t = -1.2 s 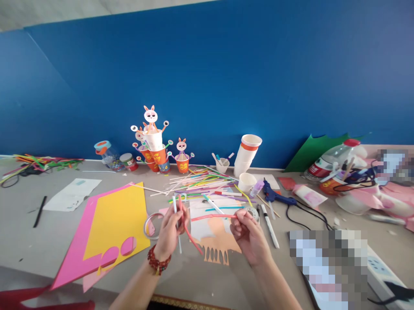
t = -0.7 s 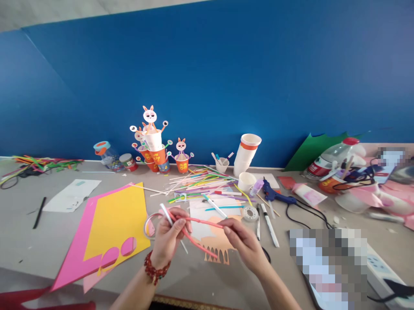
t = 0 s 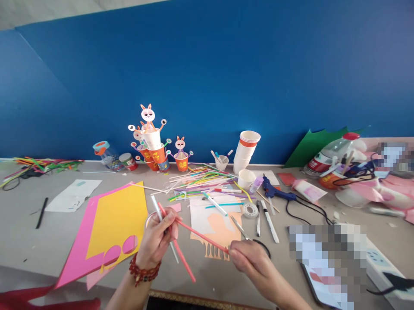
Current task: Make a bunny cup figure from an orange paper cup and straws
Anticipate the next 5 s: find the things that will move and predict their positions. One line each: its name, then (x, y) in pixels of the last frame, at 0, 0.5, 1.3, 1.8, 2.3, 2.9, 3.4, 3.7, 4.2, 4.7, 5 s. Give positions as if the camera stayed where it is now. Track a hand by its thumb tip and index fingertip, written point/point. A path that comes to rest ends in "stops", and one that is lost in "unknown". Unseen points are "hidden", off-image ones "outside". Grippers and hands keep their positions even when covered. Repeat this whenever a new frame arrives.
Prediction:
red straws: (186, 232) (192, 225) (195, 223) (197, 227) (202, 236) (203, 245) (207, 250) (205, 251) (204, 255) (194, 247) (193, 245)
white straw: (164, 227) (171, 220) (176, 222) (178, 225) (183, 229) (188, 230) (192, 241) (194, 239) (197, 237) (192, 236) (192, 235)
left hand: (176, 211)/(180, 220) (183, 206)/(188, 207) (185, 206)/(194, 209) (188, 209)/(199, 214) (193, 212)/(204, 215) (202, 217)/(210, 229) (211, 228)/(213, 245) (212, 228)/(213, 246) (215, 229)/(217, 245) (207, 222)/(209, 234) (206, 220)/(208, 233)
right hand: (229, 247)/(241, 270) (218, 235)/(220, 254) (209, 238)/(207, 252) (212, 245)/(208, 259) (211, 247)/(208, 263) (214, 234)/(211, 239) (209, 227)/(208, 228) (209, 226)/(208, 229) (211, 222)/(214, 230) (226, 232)/(226, 232) (261, 254)/(261, 254)

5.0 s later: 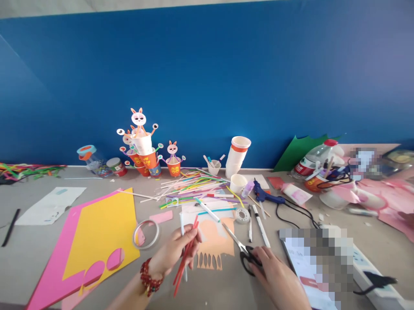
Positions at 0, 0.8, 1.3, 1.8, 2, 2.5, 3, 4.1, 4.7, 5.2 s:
red straws: (185, 257) (179, 267) (177, 270) (174, 270) (175, 270) (178, 271) (182, 276) (180, 273) (177, 280) (176, 279)
white straw: (184, 245) (180, 255) (179, 258) (175, 260) (176, 260) (179, 260) (184, 262) (181, 257) (181, 262) (179, 262)
black-handled scissors: (243, 249) (218, 256) (219, 258) (214, 256) (214, 253) (218, 235) (215, 227) (216, 254) (217, 262) (215, 259)
left hand: (199, 229)/(200, 242) (199, 243)/(200, 260) (198, 246)/(198, 264) (194, 246)/(195, 261) (194, 245)/(196, 260) (198, 247)/(199, 264) (203, 247)/(205, 264) (198, 244)/(200, 261) (201, 250)/(199, 267) (199, 249)/(198, 265)
right hand: (253, 261)/(254, 261) (218, 275)/(228, 266) (216, 274)/(232, 264) (213, 270)/(229, 262) (214, 269)/(230, 260) (213, 252)/(220, 245) (203, 236)/(212, 231) (212, 267)/(222, 260) (212, 278)/(226, 268) (210, 274)/(228, 267)

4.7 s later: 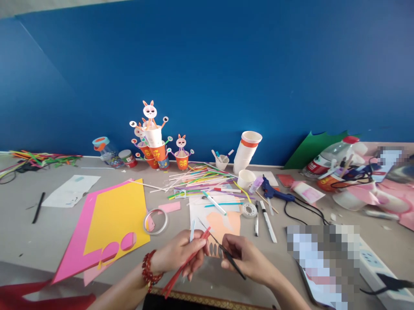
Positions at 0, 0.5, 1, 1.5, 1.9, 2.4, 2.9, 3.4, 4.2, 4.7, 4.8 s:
black-handled scissors: (223, 250) (221, 247) (223, 246) (225, 223) (225, 222) (225, 223) (224, 226) (224, 225) (224, 225) (224, 248) (223, 253)
right hand: (218, 263)/(232, 256) (216, 261)/(233, 255) (219, 257)/(230, 252) (211, 232)/(220, 228) (211, 231)/(220, 226) (210, 230)/(219, 226) (209, 234)/(217, 226) (212, 231)/(218, 226) (209, 233)/(218, 227) (221, 260)/(226, 254) (220, 271)/(228, 261)

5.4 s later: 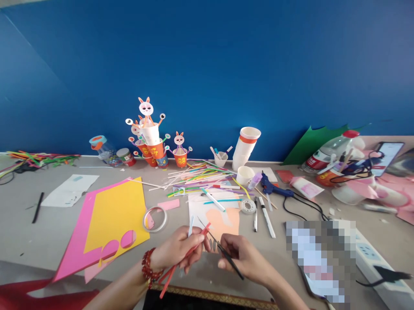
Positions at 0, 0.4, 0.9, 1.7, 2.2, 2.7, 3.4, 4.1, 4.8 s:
red straws: (184, 257) (183, 257) (178, 260) (201, 244) (206, 235) (217, 230) (212, 222) (189, 202) (185, 206)
white straw: (188, 241) (186, 242) (184, 244) (198, 234) (200, 236) (202, 248) (201, 245) (193, 227) (189, 225)
black-handled scissors: (222, 250) (221, 249) (227, 240) (235, 241) stops
left hand: (206, 234)/(208, 249) (205, 232)/(207, 248) (201, 232)/(202, 249) (210, 219)/(217, 227) (216, 221)/(219, 229) (219, 234)/(220, 245) (215, 225)/(218, 235) (199, 210)/(204, 211) (205, 213)/(200, 224)
right hand: (215, 264)/(232, 255) (215, 264)/(235, 256) (219, 253)/(239, 251) (217, 219)/(214, 219) (214, 206)/(213, 208) (225, 200)/(227, 204) (222, 200)/(219, 200) (200, 217)/(204, 231) (203, 220)/(208, 234)

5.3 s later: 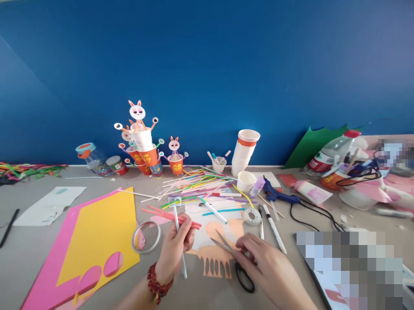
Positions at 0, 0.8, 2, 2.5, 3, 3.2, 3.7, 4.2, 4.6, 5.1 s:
red straws: (172, 217) (161, 224) (163, 228) (165, 226) (166, 225) (167, 226) (168, 226) (208, 251) (208, 255) (211, 251)
white straw: (180, 241) (177, 241) (180, 242) (183, 243) (183, 245) (185, 247) (185, 249) (202, 257) (202, 260) (205, 258)
black-handled scissors: (235, 257) (230, 248) (199, 246) (201, 245) (202, 245) (202, 246) (211, 240) (219, 237) (219, 240) (218, 246)
left hand: (190, 217)/(190, 228) (184, 215)/(188, 223) (184, 218)/(193, 222) (185, 218)/(194, 221) (186, 217)/(196, 225) (188, 219)/(198, 224) (187, 218)/(198, 224) (220, 258)/(214, 272) (220, 272)/(210, 282) (221, 265)/(221, 280)
right hand: (235, 249)/(237, 255) (232, 257)/(234, 260) (191, 255)/(203, 258) (192, 254)/(205, 259) (193, 253)/(207, 259) (193, 253)/(206, 258) (202, 243)/(214, 249) (226, 246)/(226, 241) (227, 251)/(228, 239) (207, 221)/(210, 227)

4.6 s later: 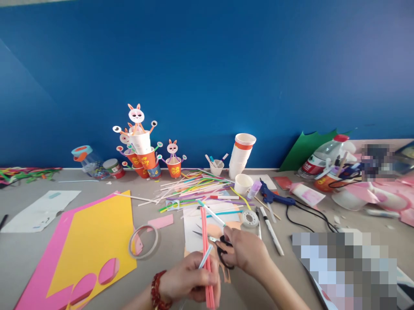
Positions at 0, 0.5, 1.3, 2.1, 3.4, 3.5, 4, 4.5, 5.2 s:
red straws: (207, 258) (211, 254) (199, 264) (196, 268) (202, 276) stops
white straw: (202, 263) (205, 262) (193, 272) (194, 276) (203, 270) stops
left hand: (220, 275)/(210, 286) (221, 268)/(221, 283) (199, 231)/(206, 226) (208, 236)/(209, 249) (211, 240)/(218, 252) (211, 240)/(218, 249) (210, 243)/(221, 246) (212, 240)/(219, 249) (210, 238)/(216, 245)
right hand: (226, 254)/(226, 242) (206, 224)/(209, 230) (197, 242)/(205, 250) (204, 229)/(208, 234) (204, 234)/(206, 236) (205, 234)/(205, 236) (204, 236)/(206, 238) (205, 233)/(209, 236) (207, 225)/(206, 235)

